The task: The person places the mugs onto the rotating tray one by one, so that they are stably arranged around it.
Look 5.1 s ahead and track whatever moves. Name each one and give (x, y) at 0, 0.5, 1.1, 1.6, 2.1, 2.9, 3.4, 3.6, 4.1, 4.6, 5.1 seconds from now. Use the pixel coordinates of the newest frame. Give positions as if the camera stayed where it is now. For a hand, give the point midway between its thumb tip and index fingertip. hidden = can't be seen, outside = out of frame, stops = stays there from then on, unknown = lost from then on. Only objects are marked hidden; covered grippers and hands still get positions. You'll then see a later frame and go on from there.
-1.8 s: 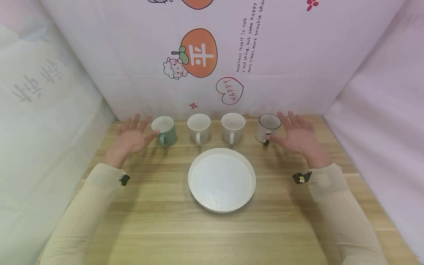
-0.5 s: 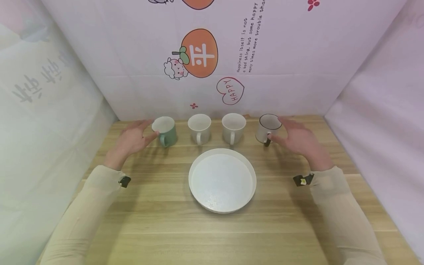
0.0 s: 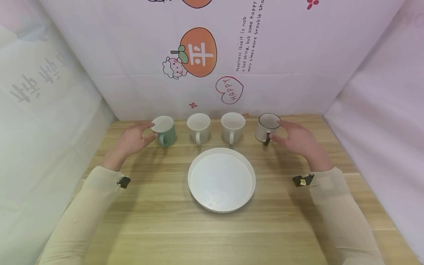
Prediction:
left hand: (159, 129) (161, 133) (166, 137) (170, 140) (173, 143) (176, 149) (180, 153) (181, 154) (185, 158) (188, 162) (190, 163)

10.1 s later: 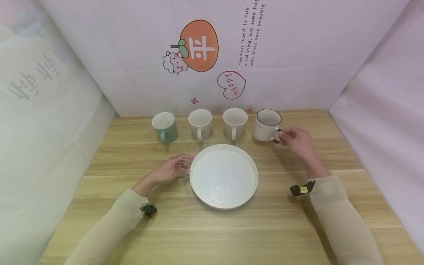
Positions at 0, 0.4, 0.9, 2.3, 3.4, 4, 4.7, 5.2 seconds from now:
white mug with black rim and handle: (267, 125) (266, 126) (262, 130) (241, 139) (217, 150) (211, 153) (209, 157) (208, 157)
right hand: (284, 133) (283, 135) (281, 138) (263, 145) (241, 155) (235, 157) (232, 160) (231, 161)

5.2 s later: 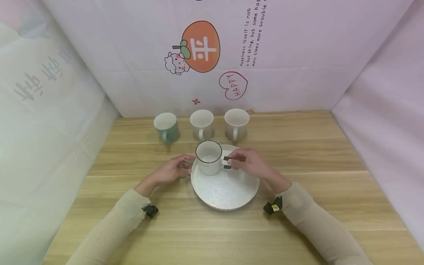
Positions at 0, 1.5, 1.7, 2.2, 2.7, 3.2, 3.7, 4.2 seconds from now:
right hand: (233, 162) (232, 148) (231, 147) (229, 144) (235, 142) (242, 138) (246, 138) (248, 135)

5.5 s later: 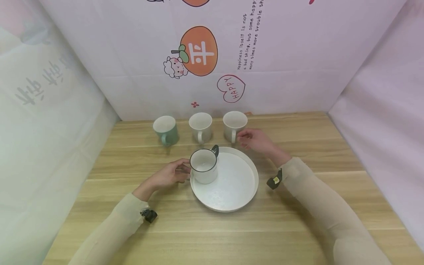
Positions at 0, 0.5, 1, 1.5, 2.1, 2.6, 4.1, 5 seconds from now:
right hand: (242, 138) (239, 139) (239, 140) (247, 139) (252, 137) (253, 135) (252, 133) (255, 134)

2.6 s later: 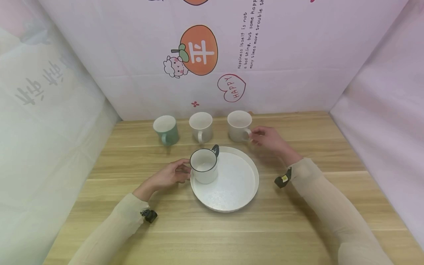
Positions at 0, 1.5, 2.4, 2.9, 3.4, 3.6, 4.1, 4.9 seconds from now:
plain white mug: (239, 126) (239, 125) (241, 126) (242, 127) (242, 130) (241, 133) (238, 140) (230, 150)
right hand: (253, 135) (253, 132) (256, 134) (257, 136) (258, 141) (257, 144) (255, 150) (248, 161)

